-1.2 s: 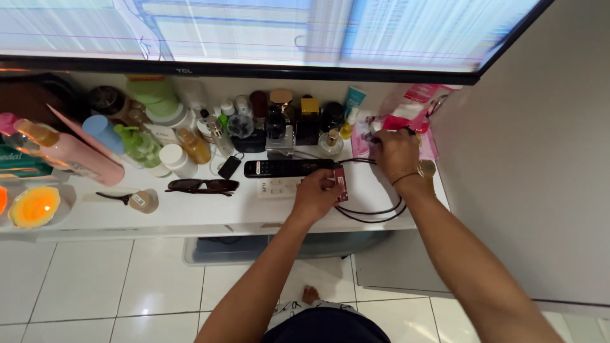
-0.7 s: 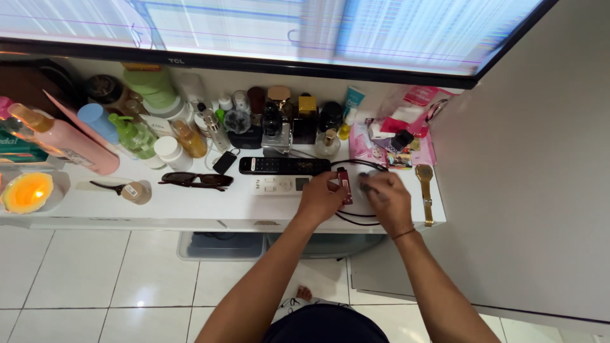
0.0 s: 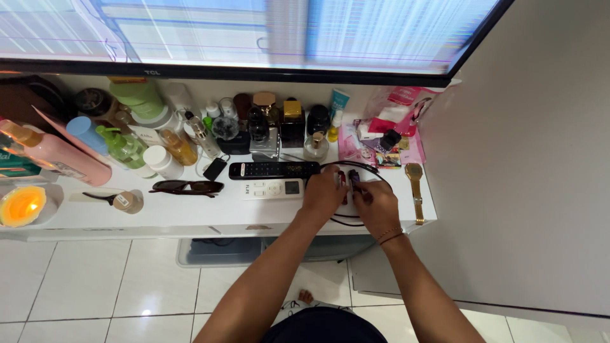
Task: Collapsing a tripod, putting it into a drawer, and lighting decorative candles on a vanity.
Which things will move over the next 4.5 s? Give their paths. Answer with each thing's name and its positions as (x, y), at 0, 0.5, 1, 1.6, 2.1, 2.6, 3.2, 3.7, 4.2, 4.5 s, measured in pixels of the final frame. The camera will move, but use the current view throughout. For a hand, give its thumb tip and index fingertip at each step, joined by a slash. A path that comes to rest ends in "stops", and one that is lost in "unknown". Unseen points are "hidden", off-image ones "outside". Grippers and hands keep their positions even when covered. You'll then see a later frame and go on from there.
small purple bottle with black cap: (387, 142) (387, 142) (384, 140) (345, 140) (330, 146) (334, 141) stops
orange and yellow cigarette pack: (388, 158) (388, 158) (388, 158) (388, 158) (388, 158) (387, 155) (386, 152) (385, 165) (390, 178) (392, 181)
pink and clear plastic pouch: (401, 111) (401, 111) (401, 111) (401, 111) (401, 111) (401, 111) (401, 111) (401, 111) (401, 111) (419, 122)
left hand: (347, 187)/(337, 168) (340, 202)/(338, 174) (353, 206)/(358, 183) (350, 205)/(351, 183) (343, 200)/(344, 186) (345, 198)/(347, 182) (345, 192)/(348, 181) (377, 183)/(363, 145) (385, 193)/(377, 180) (385, 188)/(372, 167)
right hand: (356, 194)/(359, 184) (352, 198)/(352, 189) (379, 144)/(393, 131) (350, 136)/(357, 134) (332, 149)/(337, 139) (364, 155)/(366, 148) (390, 145)/(409, 137) (410, 165)/(407, 140) (390, 163)/(396, 145) (401, 147)/(416, 137)

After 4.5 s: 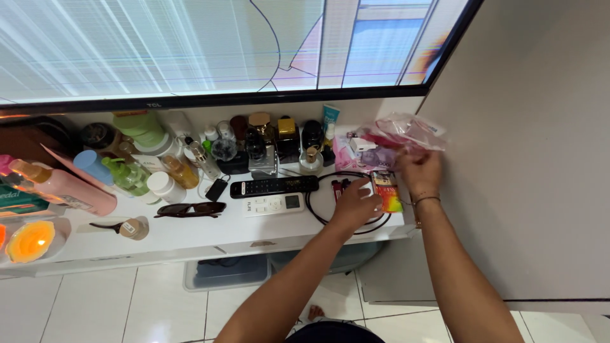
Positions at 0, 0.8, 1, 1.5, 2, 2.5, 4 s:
pink and clear plastic pouch: (404, 135) (388, 138) (391, 152) (379, 158) (374, 193) (363, 222) outside
left hand: (380, 199)/(367, 180) (367, 187)/(350, 164) (369, 174)/(352, 158) (344, 179)/(349, 172) (328, 198)/(340, 183) (324, 195)/(329, 192) (249, 318)/(260, 293)
right hand: (393, 158)/(406, 148) (428, 116)/(429, 115) (428, 120)/(425, 120) (419, 148)/(417, 143) (410, 180)/(405, 173) (412, 195)/(403, 186) (291, 320)/(272, 281)

